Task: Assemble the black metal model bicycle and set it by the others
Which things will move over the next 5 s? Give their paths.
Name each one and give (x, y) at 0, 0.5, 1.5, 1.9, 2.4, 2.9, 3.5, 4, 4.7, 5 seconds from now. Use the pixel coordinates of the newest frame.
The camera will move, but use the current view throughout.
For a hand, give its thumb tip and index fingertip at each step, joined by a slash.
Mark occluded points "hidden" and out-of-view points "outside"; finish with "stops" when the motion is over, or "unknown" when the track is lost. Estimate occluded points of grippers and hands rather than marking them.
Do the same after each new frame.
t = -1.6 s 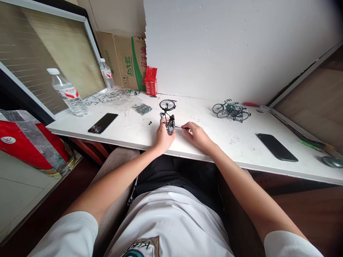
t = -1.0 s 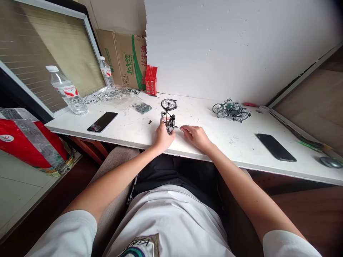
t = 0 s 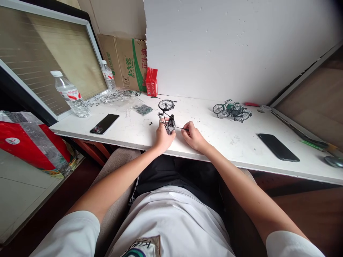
black metal model bicycle: (168, 117) (167, 117) (167, 117) (166, 116) (168, 120) (170, 119) (141, 105) (139, 104) (156, 107) (161, 110)
small thin screwdriver: (182, 128) (184, 129) (183, 130) (188, 123) (195, 127) stops
tiny black bicycle part: (151, 124) (151, 124) (151, 124) (151, 124) (151, 124) (151, 124) (151, 124) (151, 124) (166, 118) (174, 115)
left hand: (174, 131)/(169, 120) (174, 131)/(168, 121) (173, 130)/(168, 120) (176, 129)/(168, 119) (177, 126)/(168, 119) (181, 129)/(172, 121) (144, 99)/(141, 104) (138, 97)/(138, 103) (161, 116)/(157, 109) (165, 120)/(161, 113)
right hand: (182, 130)/(184, 129) (184, 131)/(182, 132) (179, 128)/(183, 136) (186, 121)/(188, 129) (194, 128)/(194, 129) (194, 128)/(194, 129) (193, 126)/(193, 124) (161, 128)/(153, 123) (157, 125)/(157, 126) (168, 116)/(169, 119)

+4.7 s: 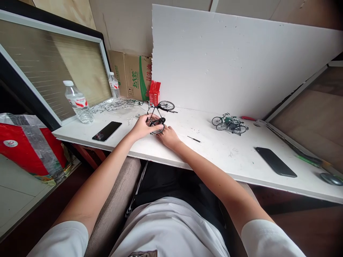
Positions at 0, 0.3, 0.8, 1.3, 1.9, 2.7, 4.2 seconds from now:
black metal model bicycle: (159, 118) (163, 121) (171, 127) (174, 129) (174, 129) (176, 134) (178, 129)
tiny black bicycle part: (167, 128) (175, 126) (192, 121) (192, 120) (192, 121) (190, 123) hidden
left hand: (163, 127)/(159, 120) (166, 131)/(163, 124) (171, 140)/(170, 133) (173, 138)/(168, 129) (175, 141)/(167, 127) (178, 135)/(182, 137) (183, 132)/(183, 136)
right hand: (158, 134)/(157, 135) (169, 126)/(170, 129) (192, 121)/(188, 125) (192, 120)/(189, 122) (192, 120)/(189, 122) (191, 123)/(189, 123) (180, 134)/(179, 134)

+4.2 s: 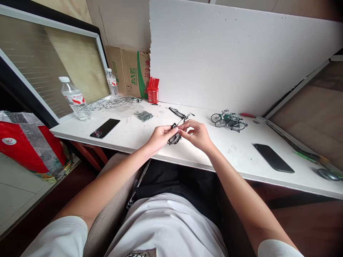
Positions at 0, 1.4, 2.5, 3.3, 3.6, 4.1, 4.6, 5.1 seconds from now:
black metal model bicycle: (176, 126) (158, 119) (175, 133) stops
left hand: (181, 128)/(181, 132) (157, 115)/(157, 118) (175, 130)/(176, 130) stops
right hand: (178, 130)/(177, 130) (174, 129)/(173, 131) (177, 129)/(176, 129) (177, 129)/(176, 130) (177, 129)/(176, 130) (176, 130)/(175, 129) (175, 129)/(175, 129) (183, 121)/(183, 125)

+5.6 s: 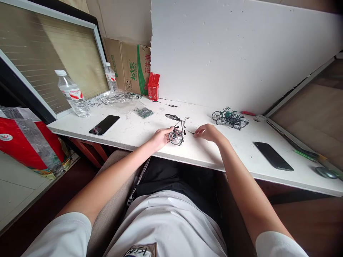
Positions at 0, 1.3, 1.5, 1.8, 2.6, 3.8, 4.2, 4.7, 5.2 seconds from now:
black metal model bicycle: (177, 130) (177, 131) (177, 132) (177, 131) (177, 132) (170, 122) stops
small thin screwdriver: (193, 133) (189, 125) (188, 125) (188, 126) (188, 125) (182, 128) stops
right hand: (195, 135)/(196, 135) (185, 125)/(184, 124) (184, 125)/(183, 125) (184, 125)/(183, 125) (185, 125)/(183, 125) (182, 127)/(184, 133) (182, 127)/(183, 130) (181, 128)/(183, 129) (183, 125)/(183, 131)

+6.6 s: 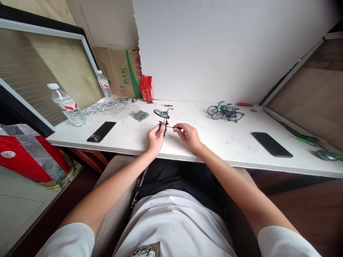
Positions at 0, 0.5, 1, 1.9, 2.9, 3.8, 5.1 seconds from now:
black metal model bicycle: (164, 121) (164, 120) (165, 120) (164, 124) (170, 131) (172, 132) (171, 128)
small thin screwdriver: (173, 127) (173, 128) (173, 128) (175, 127) (181, 128) (183, 126) hidden
left hand: (164, 125)/(165, 122) (165, 125)/(166, 122) (165, 125)/(167, 122) (162, 122)/(165, 123) (167, 125)/(168, 129) (169, 129)/(169, 129) (167, 128)/(164, 126)
right hand: (174, 129)/(173, 129) (175, 129)/(173, 130) (175, 130)/(173, 131) (178, 127)/(177, 131) (175, 131)/(177, 135) (174, 132)/(178, 136) (169, 134)/(175, 132)

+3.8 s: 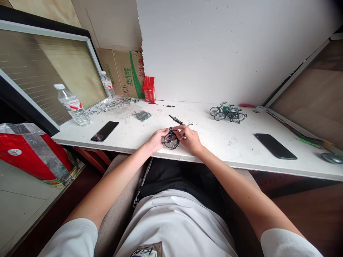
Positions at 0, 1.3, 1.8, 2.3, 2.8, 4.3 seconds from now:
black metal model bicycle: (174, 133) (173, 129) (173, 129) (173, 129) (173, 128) (179, 125)
small thin screwdriver: (185, 127) hidden hidden hidden hidden (194, 120)
left hand: (171, 129)/(172, 130) (170, 129)/(167, 126) (166, 128)/(167, 127) (167, 130)/(167, 128) (165, 128)/(168, 126) (165, 126)/(164, 124)
right hand: (177, 132)/(180, 136) (171, 135)/(177, 132) (172, 133)/(177, 132) (172, 133)/(175, 132) (171, 133)/(175, 131) (179, 125)/(190, 127)

